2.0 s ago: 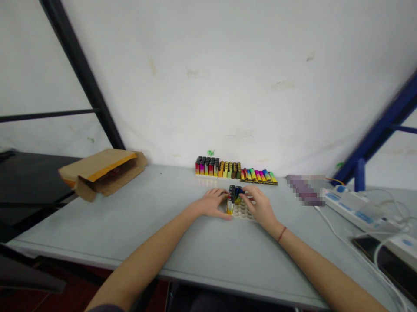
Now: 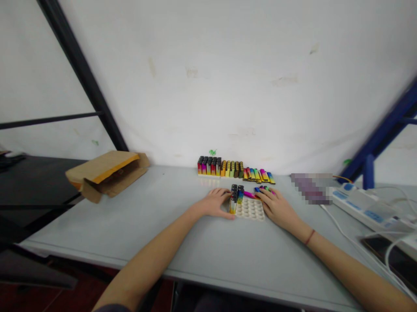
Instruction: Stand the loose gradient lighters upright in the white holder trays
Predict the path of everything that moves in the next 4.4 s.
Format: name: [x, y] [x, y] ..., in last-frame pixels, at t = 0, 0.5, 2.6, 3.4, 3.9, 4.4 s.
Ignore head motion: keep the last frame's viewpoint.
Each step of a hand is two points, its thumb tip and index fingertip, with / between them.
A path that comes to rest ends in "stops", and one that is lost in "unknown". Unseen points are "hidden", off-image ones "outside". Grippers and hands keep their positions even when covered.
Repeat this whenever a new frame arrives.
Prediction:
pink-yellow gradient lighter: hidden hidden [271, 194] [270, 193] [247, 194] [240, 199]
pink-yellow gradient lighter: [250, 195] [248, 195] [260, 188] stops
right hand: [262, 202]/[255, 193] [256, 194]/[251, 194] [273, 181]/[269, 195] [270, 181]/[264, 193] [247, 194]/[245, 190] [244, 198]/[238, 194]

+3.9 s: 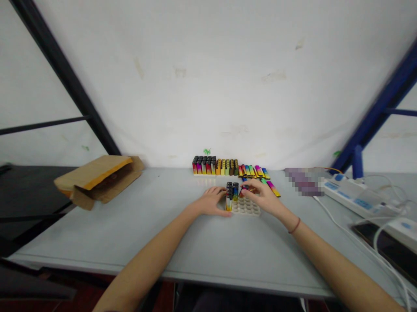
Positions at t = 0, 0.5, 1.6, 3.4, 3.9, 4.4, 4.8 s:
pink-yellow gradient lighter: [242, 192] [236, 197] [236, 196] [236, 196] [236, 196] [236, 196] hidden
pink-yellow gradient lighter: [274, 189] [274, 189] [273, 183] hidden [247, 195] [238, 200] [236, 200]
right hand: [242, 191]/[240, 187] [239, 195]/[233, 192] [272, 169]/[269, 171] unknown

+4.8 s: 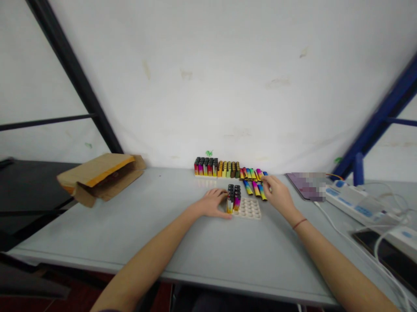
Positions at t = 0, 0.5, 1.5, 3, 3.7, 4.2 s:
green-yellow gradient lighter: [267, 188] [267, 189] [269, 182] [263, 189] [261, 189] [247, 197]
right hand: [263, 184]/[258, 182] [269, 192]/[266, 189] [263, 182]/[263, 180] [255, 186]/[262, 197] [251, 188]/[257, 193] [243, 199]/[242, 200]

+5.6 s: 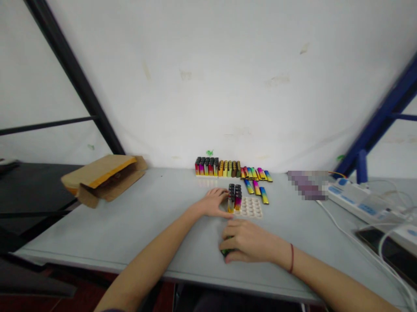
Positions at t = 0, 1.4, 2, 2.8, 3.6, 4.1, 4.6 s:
green-yellow gradient lighter: [225, 251] [238, 205] stops
blue-yellow gradient lighter: [264, 195] [264, 195] [263, 191] hidden [273, 188] [274, 188] [262, 190]
right hand: [226, 264]/[225, 252] [245, 201]/[240, 202] [264, 194]/[267, 198] unknown

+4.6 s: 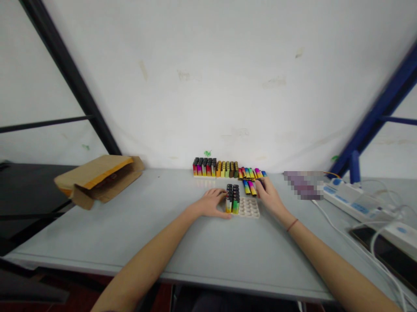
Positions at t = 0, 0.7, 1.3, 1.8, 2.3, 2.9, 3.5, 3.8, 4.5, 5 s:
blue-yellow gradient lighter: [260, 190] [243, 193] stops
pink-yellow gradient lighter: [252, 187] [252, 187] [253, 186] [260, 183] [267, 187] [269, 188] [270, 188] [269, 188] [261, 188] [246, 196]

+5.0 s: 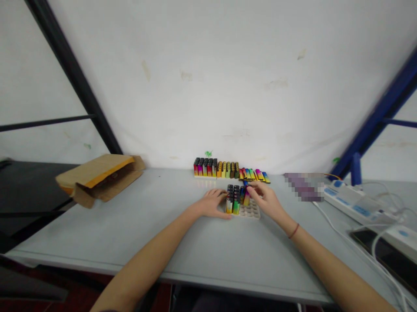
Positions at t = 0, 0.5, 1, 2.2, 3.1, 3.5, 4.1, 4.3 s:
blue-yellow gradient lighter: [246, 184] [246, 184] [255, 190] [268, 189] [270, 189] [268, 189] [246, 197] [245, 198]
left hand: [232, 220]/[231, 196] [231, 220]/[230, 195] [231, 220]/[230, 195] [232, 219]/[230, 195] [232, 219]/[230, 196] [230, 210]/[228, 183] [217, 180]/[224, 182] [228, 204]/[230, 188]
right hand: [248, 189]/[247, 189] [253, 187]/[248, 184] [254, 190]/[255, 192] [269, 180]/[267, 193] [271, 179]/[269, 192] [270, 179]/[265, 191] [248, 192]/[246, 192] [248, 196]/[246, 192]

